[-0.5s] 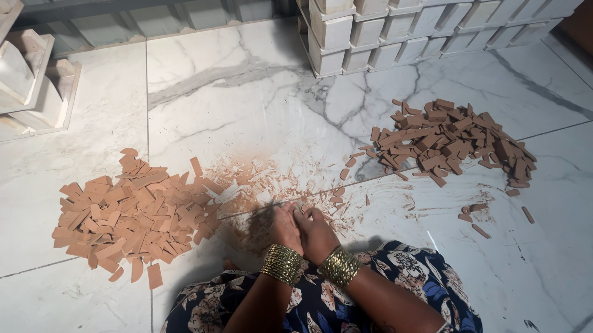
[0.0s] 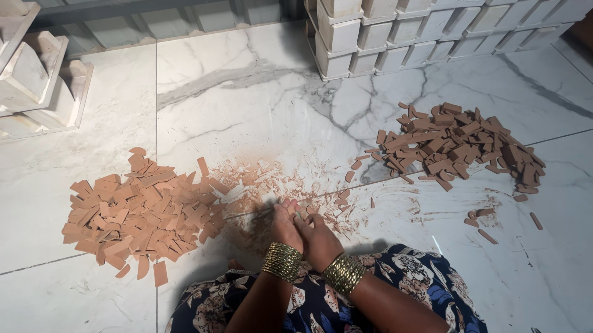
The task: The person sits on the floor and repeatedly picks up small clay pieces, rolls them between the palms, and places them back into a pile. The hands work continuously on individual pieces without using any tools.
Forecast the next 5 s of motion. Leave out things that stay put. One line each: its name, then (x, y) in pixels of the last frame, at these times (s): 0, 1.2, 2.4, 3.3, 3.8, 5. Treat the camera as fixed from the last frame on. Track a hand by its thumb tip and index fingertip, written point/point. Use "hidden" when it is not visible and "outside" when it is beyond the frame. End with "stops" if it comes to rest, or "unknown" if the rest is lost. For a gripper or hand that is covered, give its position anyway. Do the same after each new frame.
small flat brown clay piece: (301, 213) (212, 195) (312, 216) (311, 226) (305, 216) (300, 213)
left hand: (276, 207)/(294, 200) (173, 211)/(178, 203) (292, 213)/(289, 206) (280, 206)/(312, 194) (270, 204)/(300, 189) (262, 202)/(290, 185)
right hand: (302, 234)/(298, 214) (217, 214)/(206, 195) (315, 222)/(313, 209) (320, 240)/(305, 222) (308, 227)/(299, 210) (305, 234)/(297, 220)

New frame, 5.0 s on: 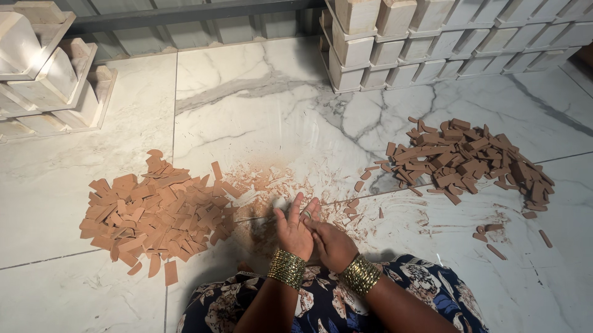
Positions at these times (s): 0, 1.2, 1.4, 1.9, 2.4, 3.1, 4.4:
small flat brown clay piece: (309, 221) (302, 225) (298, 232) (306, 222) (305, 226) (313, 214) (305, 232)
left hand: (270, 209)/(299, 193) (267, 214)/(288, 195) (263, 216)/(280, 194) (271, 213)/(292, 197) (273, 209)/(293, 195) (291, 214)/(317, 209) (286, 207)/(300, 207)
right hand: (312, 242)/(305, 228) (304, 240)/(299, 226) (303, 243)/(298, 232) (307, 237)/(304, 226) (307, 239)/(302, 224) (315, 226)/(315, 208) (311, 252)/(304, 224)

